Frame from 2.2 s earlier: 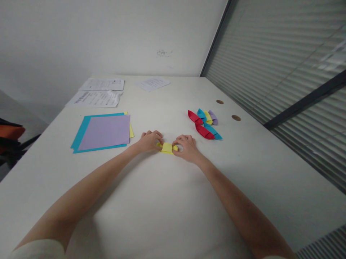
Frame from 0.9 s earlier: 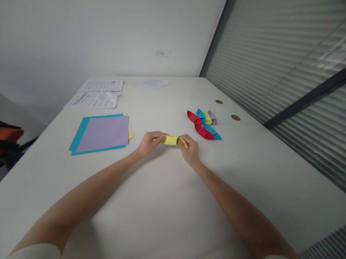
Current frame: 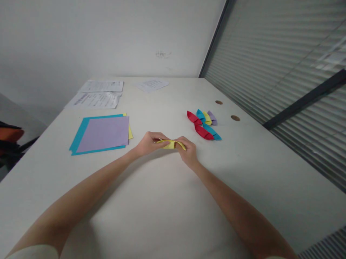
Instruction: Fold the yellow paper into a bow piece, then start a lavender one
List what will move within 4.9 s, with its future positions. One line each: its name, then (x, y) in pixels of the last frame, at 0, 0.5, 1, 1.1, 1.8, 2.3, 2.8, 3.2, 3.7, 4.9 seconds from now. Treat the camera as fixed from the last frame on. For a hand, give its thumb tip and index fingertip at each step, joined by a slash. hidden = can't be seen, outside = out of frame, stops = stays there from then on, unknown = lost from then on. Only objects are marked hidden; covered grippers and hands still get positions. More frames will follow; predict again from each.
left hand: (171, 143)/(170, 143) (168, 141)/(171, 139) (166, 138)/(168, 141) (166, 138)/(168, 141) (166, 139)/(162, 147) (167, 140)/(169, 138) (165, 141)/(169, 142) (169, 147)/(172, 143) (169, 143)/(169, 146) (161, 146)/(163, 146)

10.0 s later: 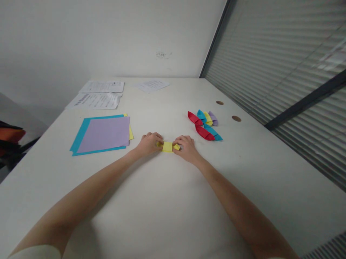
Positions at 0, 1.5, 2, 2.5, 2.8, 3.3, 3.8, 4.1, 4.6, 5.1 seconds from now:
yellow folded paper piece: (168, 146) (170, 142) (170, 145) (170, 146) (173, 140) (171, 141) (170, 140) (173, 138) (165, 145) (167, 146)
left hand: (162, 147)/(163, 145) (169, 141)/(168, 138) (172, 143)/(174, 141) (171, 141)/(172, 142) (170, 140)/(167, 130) (171, 140)/(168, 132) (172, 146)/(168, 132) (171, 147)/(167, 129) (167, 147)/(161, 143) (161, 148)/(162, 148)
right hand: (173, 149)/(172, 146) (175, 144)/(174, 139) (173, 143)/(173, 143) (173, 142)/(173, 143) (176, 138)/(176, 140) (173, 141)/(173, 138) (172, 143)/(173, 138) (175, 140)/(178, 133) (169, 151)/(170, 145) (173, 149)/(170, 149)

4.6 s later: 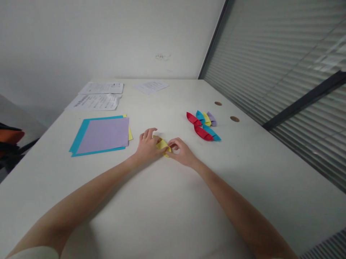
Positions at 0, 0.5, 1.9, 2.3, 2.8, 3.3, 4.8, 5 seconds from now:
yellow folded paper piece: (164, 146) (166, 147) (166, 149) (166, 149) (167, 145) (181, 131) (214, 131) (220, 133)
left hand: (166, 148)/(160, 144) (160, 148)/(161, 149) (159, 151)/(162, 147) (159, 152)/(161, 147) (159, 141)/(160, 141) (157, 136)/(159, 134) (130, 130)/(125, 124) (127, 131)/(122, 128)
right hand: (168, 151)/(168, 145) (172, 150)/(169, 150) (172, 152)/(171, 148) (172, 152)/(171, 148) (175, 146)/(174, 143) (192, 134)/(191, 135) (219, 135)/(217, 139) (209, 133)/(207, 138)

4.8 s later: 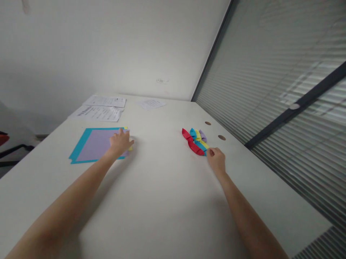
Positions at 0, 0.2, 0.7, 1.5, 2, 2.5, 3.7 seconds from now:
lavender paper sheet: (104, 145) (104, 145) (112, 143) (164, 142) (175, 160) (170, 152) (162, 158)
left hand: (133, 140)/(128, 135) (129, 141)/(124, 139) (133, 139)/(131, 139) (157, 131)/(155, 136) (161, 161)/(158, 149) (158, 162)/(161, 161) (156, 150)/(150, 142)
right hand: (209, 150)/(207, 153) (201, 147)/(199, 151) (184, 150)/(182, 153) (178, 153)/(174, 150) (185, 157)/(187, 146) (188, 153)/(185, 150) (174, 171)/(168, 168)

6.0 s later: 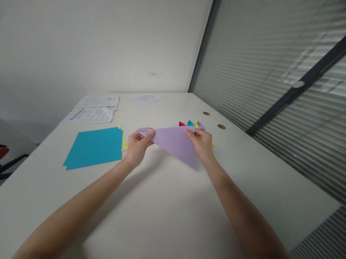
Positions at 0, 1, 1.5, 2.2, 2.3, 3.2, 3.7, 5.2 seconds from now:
lavender paper sheet: (176, 142) (179, 140) (181, 138) stops
left hand: (154, 131)/(152, 131) (150, 127)/(151, 128) (149, 127)/(148, 125) (147, 127)/(147, 126) (147, 127)/(147, 126) (152, 129)/(151, 131) (152, 129)/(151, 131) (152, 129)/(149, 122)

